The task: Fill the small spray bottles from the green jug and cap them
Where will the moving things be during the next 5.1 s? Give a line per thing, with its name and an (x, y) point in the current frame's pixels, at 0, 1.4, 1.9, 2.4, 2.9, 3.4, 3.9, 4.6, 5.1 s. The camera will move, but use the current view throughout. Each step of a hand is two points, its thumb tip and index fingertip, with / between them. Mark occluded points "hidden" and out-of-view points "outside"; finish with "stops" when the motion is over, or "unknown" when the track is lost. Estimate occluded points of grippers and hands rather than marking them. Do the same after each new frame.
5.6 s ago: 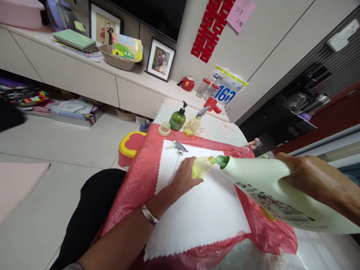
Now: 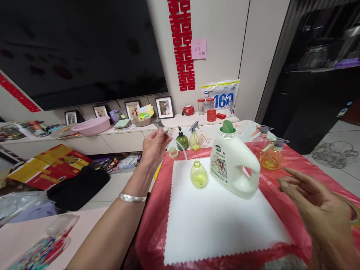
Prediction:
small yellow spray bottle: (199, 175) (199, 175) (198, 179) (198, 179) (197, 180) stops
grey trigger spray head: (161, 127) (195, 156) (195, 157) (197, 157) (197, 156) (196, 157) (196, 158) (202, 159) (202, 160)
left hand: (166, 125)/(165, 132) (197, 163)/(197, 160) (195, 163)/(196, 159) (195, 164)/(196, 158) (195, 164)/(194, 162) (194, 163)/(195, 161) (191, 163)/(193, 160) (194, 163)/(193, 165) (195, 164)/(194, 162)
right hand: (279, 182)/(288, 171) (210, 176)/(204, 172) (201, 164)/(195, 160) (199, 165)/(196, 162) (198, 165)/(196, 161) (197, 166)/(196, 160) (193, 167)/(196, 163) (201, 167)/(200, 162) (198, 168)/(199, 164)

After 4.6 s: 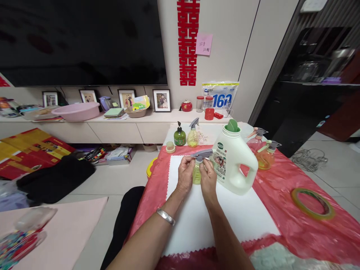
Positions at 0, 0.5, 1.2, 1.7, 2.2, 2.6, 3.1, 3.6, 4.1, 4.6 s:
right hand: (201, 163)/(199, 159) (197, 164)/(198, 160) (218, 167)/(210, 160) (202, 164)/(199, 158) (196, 161)/(202, 160) (197, 162)/(198, 162) (195, 162)/(197, 158) stops

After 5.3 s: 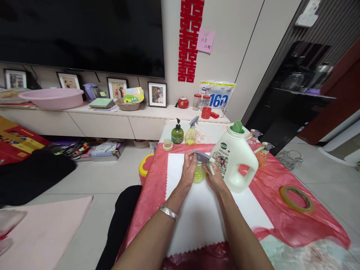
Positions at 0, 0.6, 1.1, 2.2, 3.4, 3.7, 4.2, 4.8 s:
small yellow spray bottle: (199, 173) (198, 173) (199, 174) (279, 184) (273, 173) stops
grey trigger spray head: (203, 159) (202, 158) (200, 157) (309, 171) (287, 159) stops
small yellow spray bottle: (191, 136) (191, 136) (191, 136) (191, 136) (191, 136) (192, 135) (191, 136) (186, 182)
grey trigger spray head: (194, 121) (194, 121) (194, 121) (194, 121) (194, 121) (194, 121) (192, 121) (188, 159)
left hand: (195, 155)/(195, 154) (194, 153)/(195, 154) (194, 152)/(195, 154) (192, 178)/(192, 173) (188, 145)/(187, 140) (193, 136)/(188, 129) (194, 127)/(192, 127) (188, 169)/(187, 164)
right hand: (201, 163)/(198, 159) (201, 163)/(197, 158) (200, 164)/(196, 158) (293, 169)/(297, 174) (265, 178)/(265, 176) (266, 183)/(265, 181) (265, 183)/(264, 182) (279, 190)/(278, 190)

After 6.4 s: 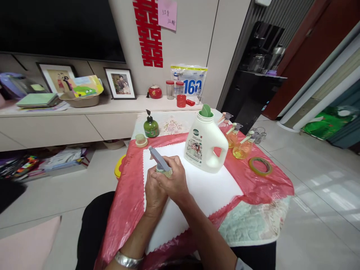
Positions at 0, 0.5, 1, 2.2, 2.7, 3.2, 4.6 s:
grey trigger spray head: (160, 160) (155, 165) (160, 167) (158, 150) (157, 156) stops
right hand: (154, 175)/(157, 160) (156, 173)/(158, 168) (164, 172)/(158, 163) (162, 154)/(162, 151) (181, 153)/(179, 148) (219, 152)/(223, 145) unknown

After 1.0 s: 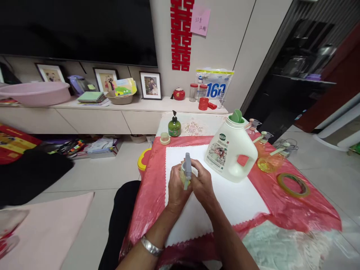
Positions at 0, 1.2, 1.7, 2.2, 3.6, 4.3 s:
pale green detergent jug: (232, 148) (232, 148) (232, 148) (233, 150) hidden (269, 187)
grey trigger spray head: (187, 167) (181, 149) (179, 155) stops
right hand: (189, 172)/(184, 162) (184, 153)/(184, 150) (206, 156)/(204, 151) (245, 161)/(250, 154) unknown

